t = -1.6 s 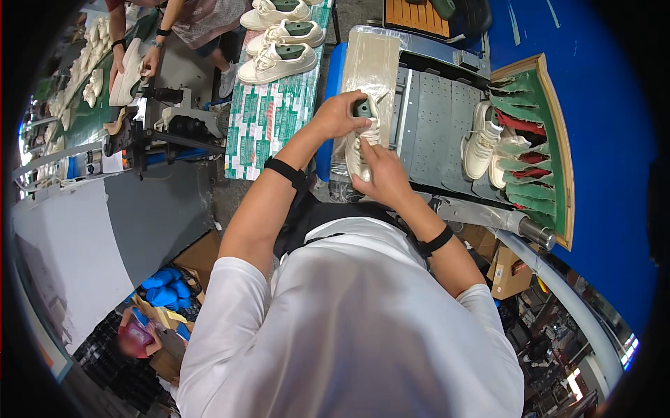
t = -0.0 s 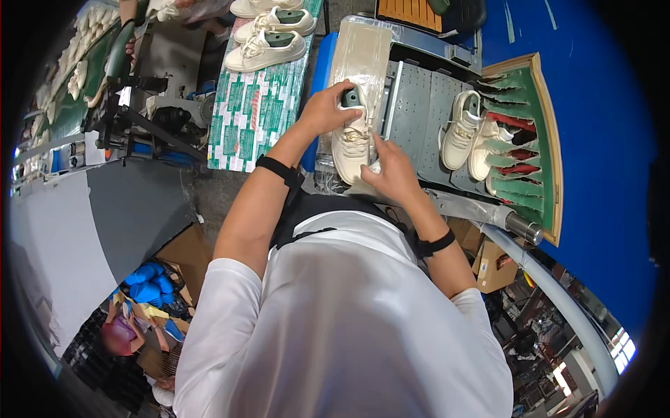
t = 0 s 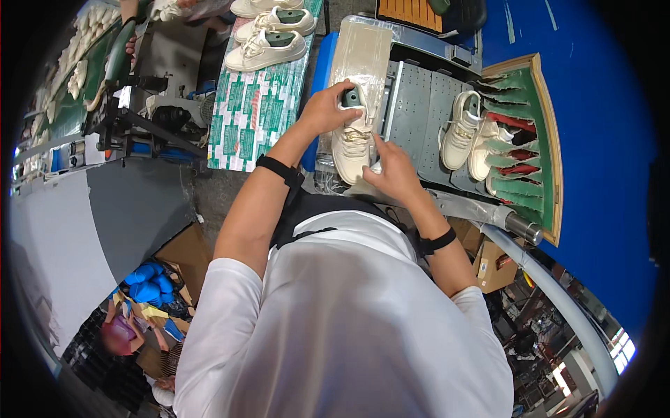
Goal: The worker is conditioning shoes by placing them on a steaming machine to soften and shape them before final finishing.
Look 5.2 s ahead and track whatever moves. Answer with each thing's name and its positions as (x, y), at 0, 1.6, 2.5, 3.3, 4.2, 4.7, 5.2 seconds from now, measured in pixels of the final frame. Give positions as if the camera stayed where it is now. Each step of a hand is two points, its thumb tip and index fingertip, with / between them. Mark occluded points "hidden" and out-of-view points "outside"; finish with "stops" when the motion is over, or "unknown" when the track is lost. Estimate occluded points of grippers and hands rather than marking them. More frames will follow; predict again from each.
cream sneaker with green last: (353, 139) (350, 132) (341, 132) (258, 81) stops
cream sneaker with green last: (461, 130) (461, 130) (461, 130) (461, 130) (434, 115) (351, 140) (346, 140)
white-handled lace hook tool: (376, 165) (353, 165) (358, 176) (379, 199) (381, 229) (363, 177) (352, 176)
left hand: (360, 114)/(352, 87) (363, 112)/(355, 84) (334, 108)/(317, 83) (260, 88)/(257, 66) (423, 102)/(423, 103) (347, 150)/(337, 131) (306, 102)/(305, 97)
right hand: (367, 170)/(378, 136) (346, 167)/(353, 133) (345, 181)/(355, 143) (367, 205)/(381, 180) (373, 229)/(392, 215) (351, 181)/(364, 159) (344, 178)/(351, 139)

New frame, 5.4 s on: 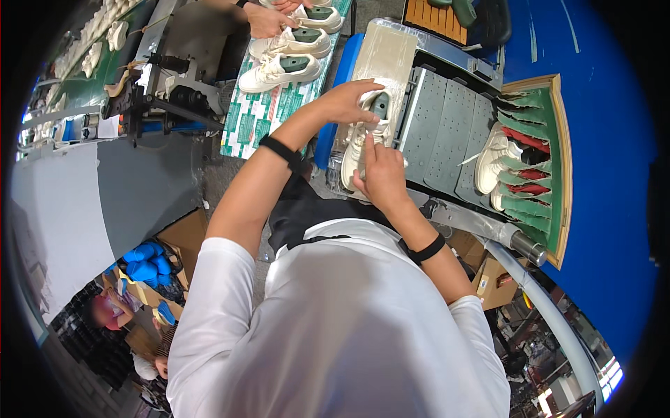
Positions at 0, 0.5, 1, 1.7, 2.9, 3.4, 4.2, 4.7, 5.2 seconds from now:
cream sneaker with green last: (365, 138) (365, 138) (365, 144) (367, 142) (362, 138) (332, 130) (265, 100) stops
cream sneaker with green last: (491, 160) (491, 160) (491, 160) (491, 160) (491, 160) (491, 160) (472, 142) (421, 134) (369, 140)
white-handled lace hook tool: (362, 172) (341, 184) (381, 175) (382, 178) (396, 173) (394, 185) (387, 244) (398, 231) (372, 177)
left hand: (375, 111)/(383, 82) (370, 119)/(379, 101) (384, 123)/(373, 112) (379, 123)/(363, 117) (360, 115)/(354, 112) (338, 131)/(330, 115) (484, 162)/(471, 126) (423, 136)/(421, 126) (354, 141)/(349, 133)
right hand: (359, 173)/(368, 137) (324, 198)/(328, 163) (371, 174)/(391, 141) (370, 178)/(389, 147) (390, 178)/(394, 160) (383, 186)/(393, 168) (376, 241)/(392, 229) (388, 229)/(406, 214) (361, 178)/(377, 141)

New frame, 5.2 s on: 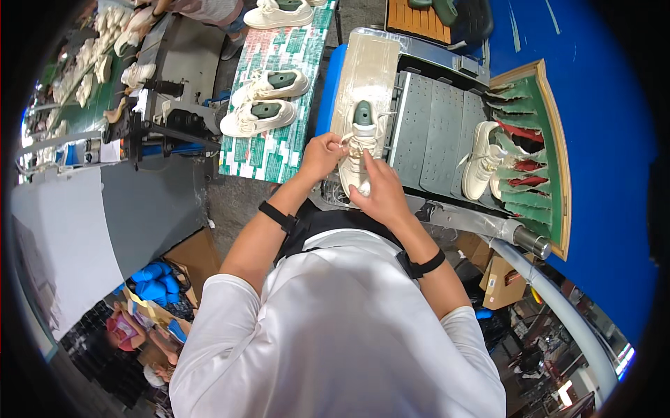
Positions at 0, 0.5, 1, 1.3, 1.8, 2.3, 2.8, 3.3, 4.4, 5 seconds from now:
cream sneaker with green last: (359, 149) (357, 146) (359, 146) (359, 152) (359, 151) (360, 148) (351, 149) (316, 147) (260, 147) (260, 147)
cream sneaker with green last: (481, 161) (481, 161) (481, 161) (481, 161) (481, 161) (481, 161) (481, 161) (481, 161) (471, 152) (366, 145)
white-handled lace hook tool: (364, 186) (357, 180) (358, 188) (385, 191) (378, 188) (357, 184) (380, 180) (382, 193) (395, 256) (387, 194)
left hand: (347, 152)/(341, 145) (369, 129)/(363, 101) (370, 130)/(360, 102) (369, 131)/(357, 104) (368, 130)/(355, 106) (374, 133)/(360, 112) (351, 124)/(345, 105) (318, 135)/(312, 121) (476, 164)/(453, 134) (367, 147)/(345, 126)
right hand: (354, 187)/(367, 150) (352, 181)/(361, 144) (348, 190)/(360, 155) (378, 193)/(392, 158) (370, 191)/(382, 156) (350, 186)/(360, 152) (371, 185)/(379, 151) (373, 198)/(381, 176) (384, 255)/(401, 243) (376, 199)/(391, 172)

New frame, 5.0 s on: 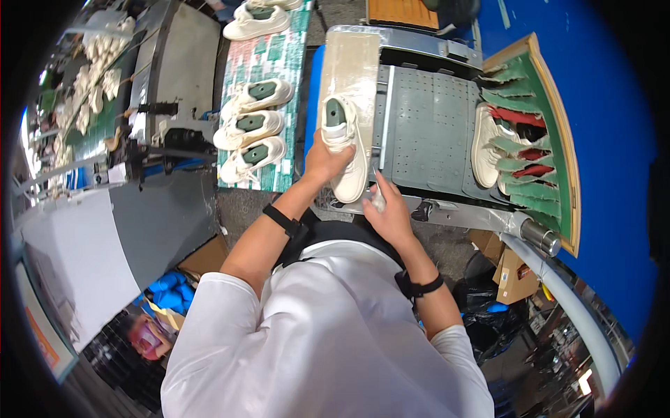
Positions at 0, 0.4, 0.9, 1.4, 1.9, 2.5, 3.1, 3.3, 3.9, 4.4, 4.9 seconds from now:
cream sneaker with green last: (343, 149) (336, 146) (337, 144) (341, 152) (341, 153) (334, 143) (333, 143) (336, 140) (342, 146) (255, 190) (256, 182)
white-handled lace hook tool: (377, 196) (343, 181) (319, 192) (371, 187) (365, 194) (337, 185) (340, 185) (337, 180) (403, 184) (380, 184) (379, 200)
left hand: (352, 149)/(329, 130) (315, 120)/(307, 108) (347, 133)/(343, 103) (348, 130)/(338, 100) (349, 128)/(339, 99) (354, 130)/(338, 99) (353, 129)/(340, 97) (353, 130)/(340, 99) (365, 138)/(324, 114) (279, 201)/(277, 170) (270, 180)/(258, 155)
right hand: (366, 202)/(378, 173) (336, 188)/(342, 147) (307, 202)/(311, 167) (363, 189)/(374, 152) (357, 197)/(364, 159) (331, 189)/(338, 153) (333, 186)/(340, 150) (326, 186)/(337, 151) (391, 185)/(400, 164) (368, 187)/(377, 165) (368, 204)/(379, 182)

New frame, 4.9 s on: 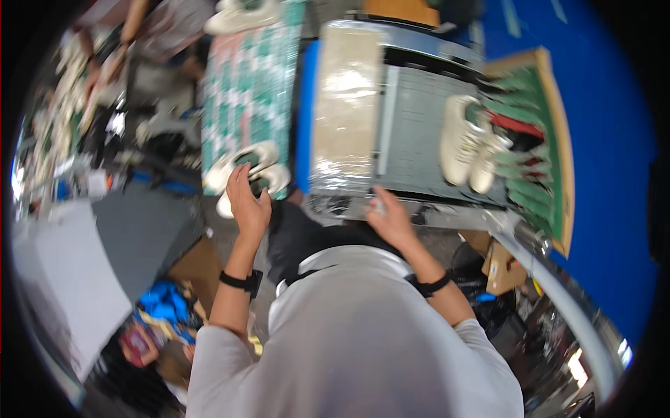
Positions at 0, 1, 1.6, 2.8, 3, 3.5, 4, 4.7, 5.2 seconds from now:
cream sneaker with green last: (461, 139) (374, 142) (343, 154) (345, 157) (346, 157) (344, 156) (346, 151) (343, 151) (336, 150)
white-handled lace hook tool: (377, 206) (402, 224) (368, 198) (362, 197) (390, 226) (363, 213) (342, 195) (341, 197) (334, 201)
left hand: (263, 191)/(249, 165) (384, 149)/(369, 119) (341, 143)/(332, 150) (360, 138)/(353, 103) (362, 133)/(353, 99) (361, 135)/(353, 98) (363, 139)/(354, 101) (366, 140)/(355, 100) (341, 131)/(336, 92)
right hand: (367, 211)/(376, 187) (390, 228)/(404, 207) (354, 201)/(370, 165) (354, 195)/(370, 160) (379, 222)/(396, 189) (356, 213)/(369, 174) (330, 198)/(344, 160) (334, 197)/(346, 159) (324, 208)/(326, 166)

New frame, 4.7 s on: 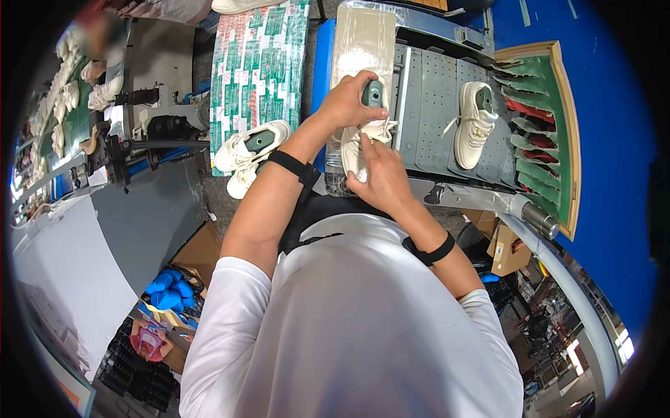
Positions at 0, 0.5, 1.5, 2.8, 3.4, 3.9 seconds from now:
cream sneaker with green last: (364, 127) (359, 125) (269, 13) (255, 18) stops
cream sneaker with green last: (474, 125) (474, 125) (474, 125) (358, 135) (358, 135) (358, 127)
white-handled lace hook tool: (361, 173) (355, 177) (393, 202) (386, 175) (360, 167) (333, 173)
left hand: (385, 117)/(374, 78) (360, 107)/(355, 69) (271, 20)/outside (369, 135)/(348, 117) (340, 104)/(327, 81) (363, 111)/(347, 95)
right hand: (354, 173)/(366, 135) (345, 184)/(347, 142) (377, 207)/(394, 183) (375, 181)/(388, 155) (354, 171)/(361, 131) (322, 183)/(326, 148)

